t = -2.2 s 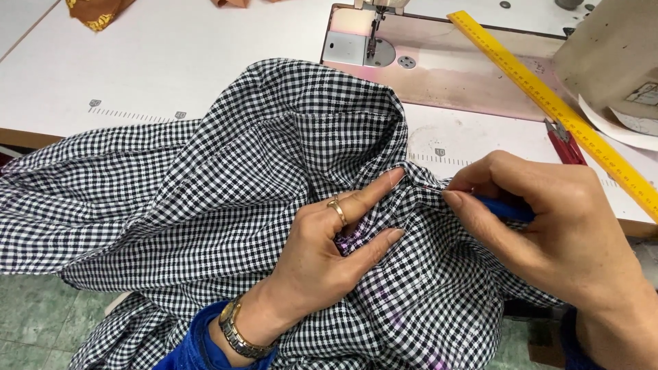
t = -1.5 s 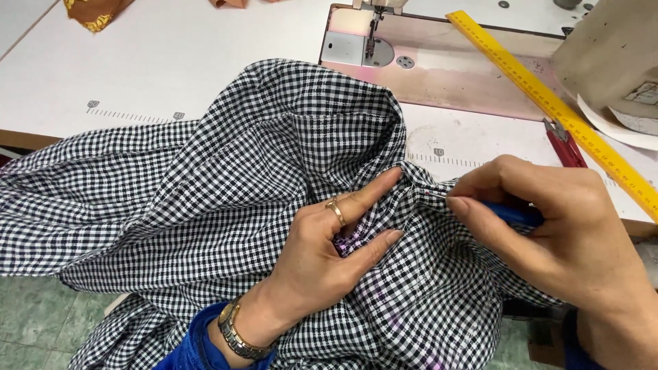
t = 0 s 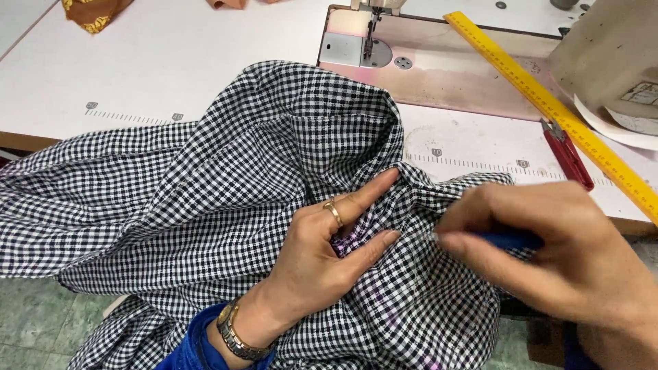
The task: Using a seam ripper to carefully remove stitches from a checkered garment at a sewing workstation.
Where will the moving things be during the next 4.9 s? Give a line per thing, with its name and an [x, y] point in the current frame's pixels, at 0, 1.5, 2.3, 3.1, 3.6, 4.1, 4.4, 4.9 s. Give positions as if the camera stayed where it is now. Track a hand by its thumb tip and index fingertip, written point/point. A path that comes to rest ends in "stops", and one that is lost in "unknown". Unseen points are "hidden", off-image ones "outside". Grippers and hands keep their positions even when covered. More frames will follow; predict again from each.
black-and-white checkered garment: [276, 197] [275, 197] [276, 196] [279, 208] [308, 220] [295, 230] [277, 246] [272, 239]
blue seam ripper: [499, 239] [504, 208] [496, 224] [505, 204] [546, 205] [601, 205] stops
left hand: [398, 239]/[390, 174] [397, 239]/[388, 170] [398, 238]/[390, 169] [419, 272]/[419, 183] [408, 297]/[448, 200] [437, 294]/[453, 254] [457, 302]/[462, 266] [449, 288]/[458, 236]
right hand: [446, 244]/[449, 242] [456, 197]/[459, 201] [451, 231]/[446, 224] [450, 199]/[458, 205] [554, 160]/[542, 150] [563, 162]/[540, 130] [491, 314]/[462, 256] [471, 288]/[475, 278]

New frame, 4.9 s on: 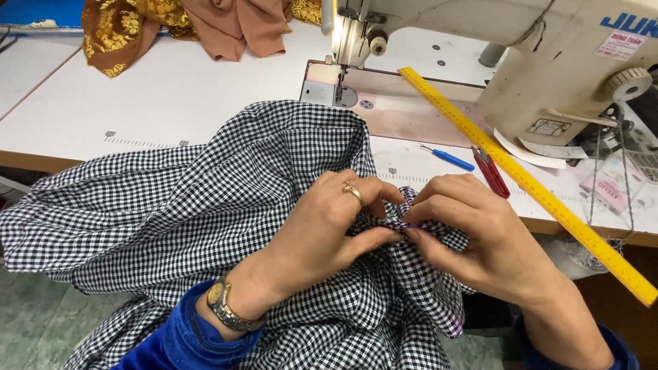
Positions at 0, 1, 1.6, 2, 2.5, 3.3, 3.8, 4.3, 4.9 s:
black-and-white checkered garment: [272, 211] [279, 225] [275, 224] [273, 223] [272, 223] [268, 219] [277, 221] [271, 218] [267, 216]
left hand: [398, 243]/[399, 202] [323, 209]/[317, 202] [371, 219]/[366, 206] [353, 196]/[348, 198] [346, 202]/[346, 183] [357, 223]/[357, 219] [328, 200]/[329, 188] [365, 165]/[372, 126] [367, 259]/[350, 217]
right hand: [406, 232]/[409, 227] [422, 227]/[422, 227] [429, 224]/[429, 224] [429, 224]/[429, 226] [430, 221]/[434, 227] [433, 219]/[437, 227] [454, 233]/[461, 240] [373, 222]/[375, 229] [383, 226]/[358, 229]

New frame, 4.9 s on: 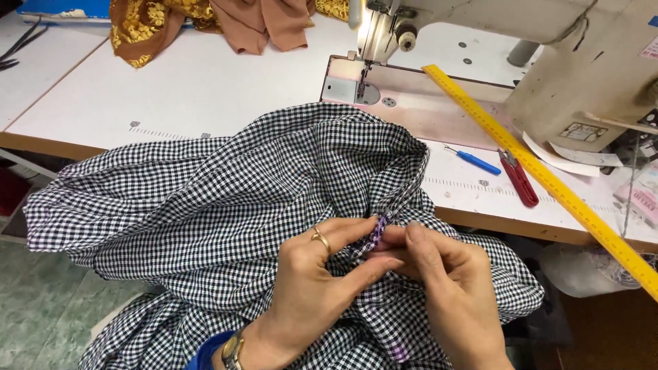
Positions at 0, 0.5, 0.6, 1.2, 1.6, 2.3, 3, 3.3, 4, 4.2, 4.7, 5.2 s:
left hand: [392, 265]/[376, 220] [371, 242]/[369, 234] [371, 243]/[369, 236] [349, 222]/[345, 228] [346, 220]/[341, 221] [349, 225]/[345, 228] [346, 225]/[343, 227] [346, 226]/[343, 228] [345, 224]/[344, 227] [348, 226]/[344, 228] [355, 228]/[340, 231] [351, 221]/[366, 210]
right hand: [410, 232]/[381, 234] [437, 201]/[399, 171] [416, 187]/[365, 172] [423, 202]/[448, 231] [420, 203]/[426, 226] [426, 199]/[425, 197] [444, 190]/[442, 196] [452, 195]/[450, 196] [426, 202]/[430, 199] [444, 199]/[437, 185] [435, 212]/[422, 196] [427, 208]/[415, 198]

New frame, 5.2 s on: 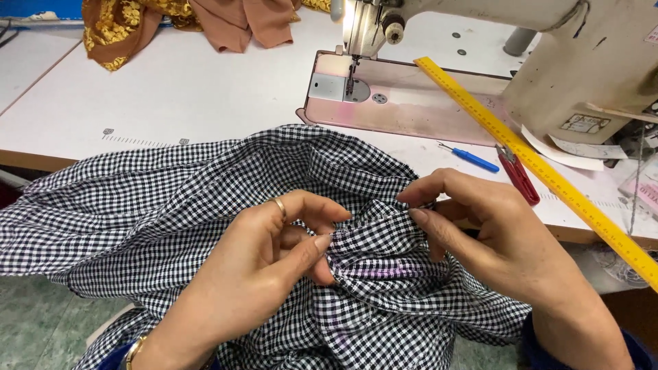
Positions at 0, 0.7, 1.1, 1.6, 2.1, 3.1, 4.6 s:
blue seam ripper: [470, 157] [470, 157] [463, 154] [421, 246] [421, 247] [416, 248] [412, 248]
left hand: [330, 236]/[348, 222] [360, 233]/[363, 228] [359, 232]/[364, 223] [358, 231]/[368, 220] stops
right hand: [415, 217]/[403, 206] [473, 151]/[466, 140] [465, 159]/[458, 144] [397, 240]/[377, 214] [394, 234]/[376, 215] [390, 237]/[374, 217] [390, 238]/[375, 220]

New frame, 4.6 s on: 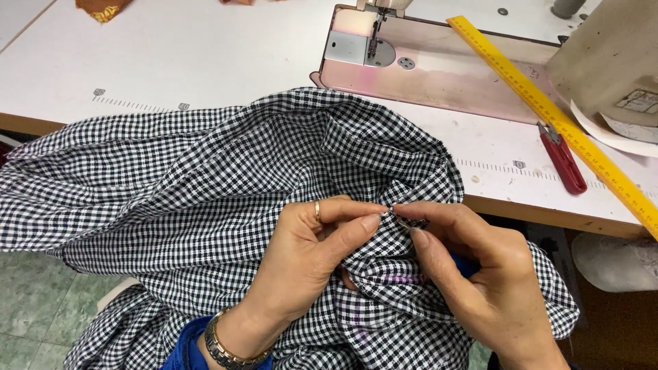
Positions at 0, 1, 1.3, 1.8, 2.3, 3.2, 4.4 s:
blue seam ripper: [460, 261] [436, 247] [430, 259] [419, 280] [407, 305] [460, 257] [463, 255]
left hand: [376, 221]/[389, 211] [383, 229]/[392, 217] [385, 234]/[392, 223] [381, 228]/[391, 215] stops
right hand: [418, 236]/[401, 213] [402, 240]/[396, 204] [450, 209]/[427, 191] [447, 218]/[428, 200] [370, 302]/[375, 300] [417, 239]/[402, 209] [423, 234]/[403, 211]

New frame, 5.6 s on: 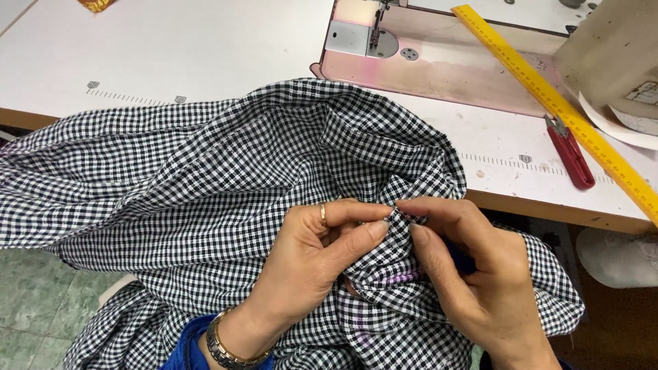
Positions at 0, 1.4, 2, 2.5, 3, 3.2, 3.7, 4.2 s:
blue seam ripper: [458, 256] hidden hidden hidden [495, 236] [453, 263] [473, 243] [419, 278]
right hand: [417, 233]/[405, 206] [425, 221]/[402, 205] [432, 211]/[405, 201] [429, 203]/[397, 198] [450, 212]/[447, 211] [388, 256]/[395, 210] [409, 230]/[406, 214] [404, 249]/[403, 249]

